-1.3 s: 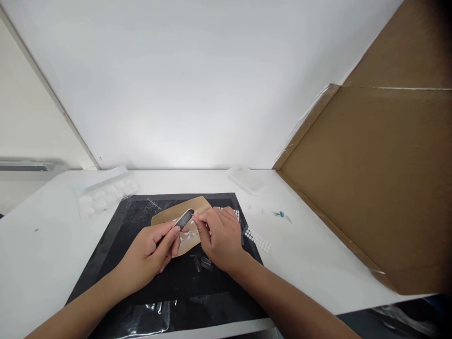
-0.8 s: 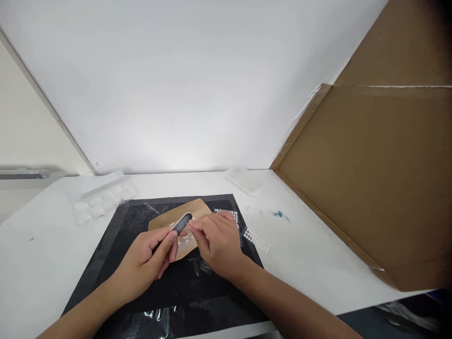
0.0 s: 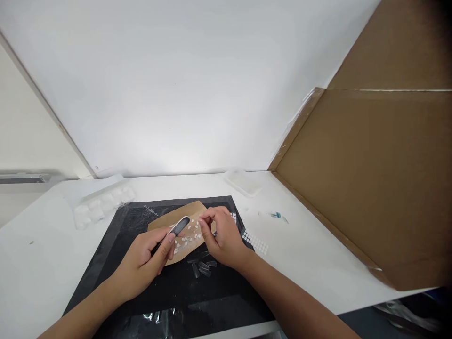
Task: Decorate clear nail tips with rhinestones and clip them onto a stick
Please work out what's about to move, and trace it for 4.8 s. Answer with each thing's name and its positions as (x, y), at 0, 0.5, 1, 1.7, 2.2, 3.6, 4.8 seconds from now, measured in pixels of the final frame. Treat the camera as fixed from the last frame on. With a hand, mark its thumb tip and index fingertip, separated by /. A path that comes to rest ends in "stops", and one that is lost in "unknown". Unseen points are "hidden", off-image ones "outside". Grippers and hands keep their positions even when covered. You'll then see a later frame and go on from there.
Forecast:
gray nail file: (174, 233) (173, 232) (173, 232) (172, 231) (168, 228) (165, 225) (165, 224)
clear nail tip: (199, 218) (192, 218) (197, 216) (204, 220) (205, 217) (225, 195) (223, 252)
left hand: (174, 238)/(168, 259) (174, 237)/(168, 258) (173, 236)/(167, 258) (173, 235)/(167, 255) (171, 232)/(166, 249) (168, 231)/(163, 247) (168, 229)/(161, 244)
right hand: (202, 222)/(201, 221) (199, 223)/(192, 220) (210, 221)/(198, 217) (206, 217)/(209, 221) (206, 215)/(207, 214) (228, 199)/(221, 191) (226, 250)/(226, 254)

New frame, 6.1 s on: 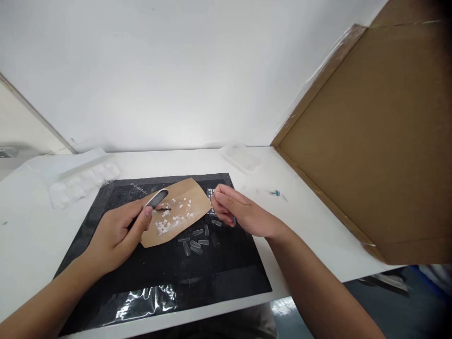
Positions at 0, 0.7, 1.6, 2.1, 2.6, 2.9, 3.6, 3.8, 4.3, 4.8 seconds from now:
gray nail file: (150, 205) (151, 210) (166, 226) (165, 223) (162, 223) (161, 221) (159, 219) stops
clear nail tip: (214, 192) (185, 233) (181, 222) (183, 217) (207, 189) (217, 182) hidden hidden hidden hidden
clear nail tip: (217, 223) (217, 223) (217, 223) (217, 223) (217, 223) (217, 223) (217, 223) (213, 227) (209, 202) (214, 205)
left hand: (150, 212)/(151, 222) (149, 217)/(149, 229) (162, 230)/(170, 232) (163, 229)/(158, 249) (160, 227)/(155, 246) (159, 226)/(155, 242) (157, 224)/(164, 229) (158, 224)/(164, 228) (157, 223)/(156, 237) (158, 223)/(163, 229)
right hand: (215, 192)/(225, 207) (186, 231)/(195, 233) (185, 222)/(188, 224) (187, 217)/(189, 220) (212, 191)/(205, 187) (219, 184)/(215, 179) (215, 227)/(219, 224) (215, 225)/(219, 224) (212, 200)/(212, 201) (219, 204)/(221, 206)

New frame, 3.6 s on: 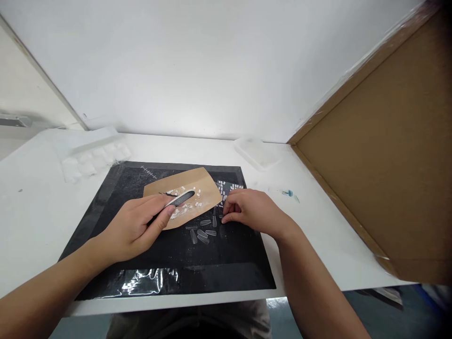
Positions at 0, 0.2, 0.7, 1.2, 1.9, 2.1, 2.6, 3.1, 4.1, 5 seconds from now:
clear nail tip: (222, 218) (223, 219) (224, 193) (226, 197) (230, 200) (229, 202) (229, 204) (230, 204) (229, 209) (228, 218)
left hand: (170, 209)/(176, 214) (171, 209)/(176, 214) (170, 207)/(168, 221) (171, 208)/(175, 214) (172, 207)/(169, 219) (172, 206)/(166, 220) (171, 207)/(167, 219) (172, 207)/(168, 219) stops
right hand: (224, 219)/(228, 217) (224, 217)/(229, 217) (227, 192)/(226, 193) (231, 196)/(232, 199) (234, 199)/(237, 202) (232, 201)/(235, 204) (232, 204)/(234, 207) (233, 203)/(235, 205) (231, 209)/(234, 210) (228, 220)/(231, 220)

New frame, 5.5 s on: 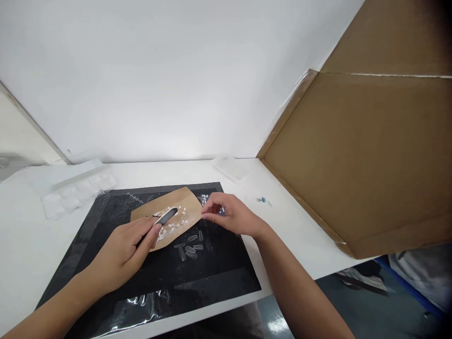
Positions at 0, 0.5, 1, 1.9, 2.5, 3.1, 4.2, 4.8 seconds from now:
clear nail tip: (202, 215) (185, 212) (182, 216) (172, 226) (171, 225) (173, 224) (176, 217) (173, 221)
left hand: (159, 229)/(150, 247) (161, 231)/(152, 250) (163, 233)/(153, 256) (166, 234)/(155, 260) stops
right hand: (204, 216)/(204, 214) (189, 214)/(188, 214) (187, 217)/(187, 218) (177, 225)/(180, 231) (176, 224)/(182, 232) (179, 223)/(182, 231) stops

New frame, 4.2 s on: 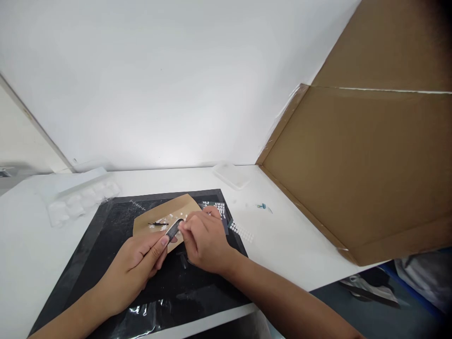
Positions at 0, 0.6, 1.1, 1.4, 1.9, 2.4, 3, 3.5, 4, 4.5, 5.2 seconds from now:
gray nail file: (168, 236) (168, 237) (168, 235) (169, 236) (168, 235) (168, 234) (165, 232) (168, 236) (126, 228) (112, 220) (122, 223)
clear nail tip: (179, 224) (177, 228) (183, 221) (177, 230) (181, 225) (184, 222) (188, 217) (183, 223) hidden hidden hidden
left hand: (168, 240)/(158, 268) (170, 240)/(159, 267) (170, 239)/(160, 266) (170, 239)/(160, 267) (169, 239)/(159, 267) (168, 238)/(159, 265) (166, 235)/(157, 261) (171, 240)/(174, 254) (132, 205)/(137, 202) (117, 204)/(117, 199) (125, 203)/(132, 200)
right hand: (183, 227)/(187, 237) (183, 227)/(188, 237) (186, 226)/(188, 234) (184, 227)/(187, 236) (185, 228)/(187, 236) (186, 225)/(188, 232) (190, 221)/(192, 224) (186, 226)/(187, 229) (231, 190)/(221, 197) (252, 189)/(233, 181) (250, 188)/(229, 182)

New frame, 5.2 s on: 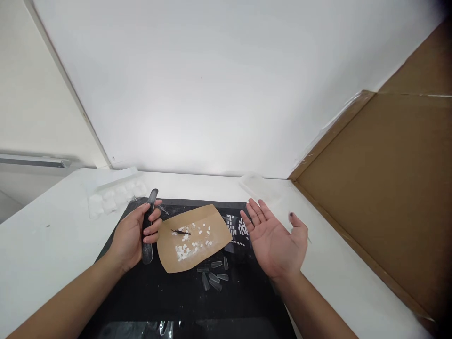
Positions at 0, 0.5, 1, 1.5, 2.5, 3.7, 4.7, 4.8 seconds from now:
gray nail file: (149, 226) (159, 242) (165, 245) (189, 244) (186, 239) (190, 250) stops
clear nail tip: hidden hidden (236, 215) (201, 238) (222, 233) (206, 240) (206, 239) (211, 234)
left hand: (154, 205)/(160, 203) (171, 215)/(178, 216) (178, 218)/(175, 239) (194, 247)/(186, 272) (196, 251)/(185, 267) (195, 257)/(184, 280) (197, 262)/(184, 286) (198, 262)/(184, 288)
right hand: (291, 211)/(263, 199) (259, 207)/(244, 205) (238, 215)/(237, 219) (206, 241)/(207, 247) (223, 237)/(224, 234) (211, 240)/(213, 247) (212, 242)/(210, 244) (215, 239)/(214, 240)

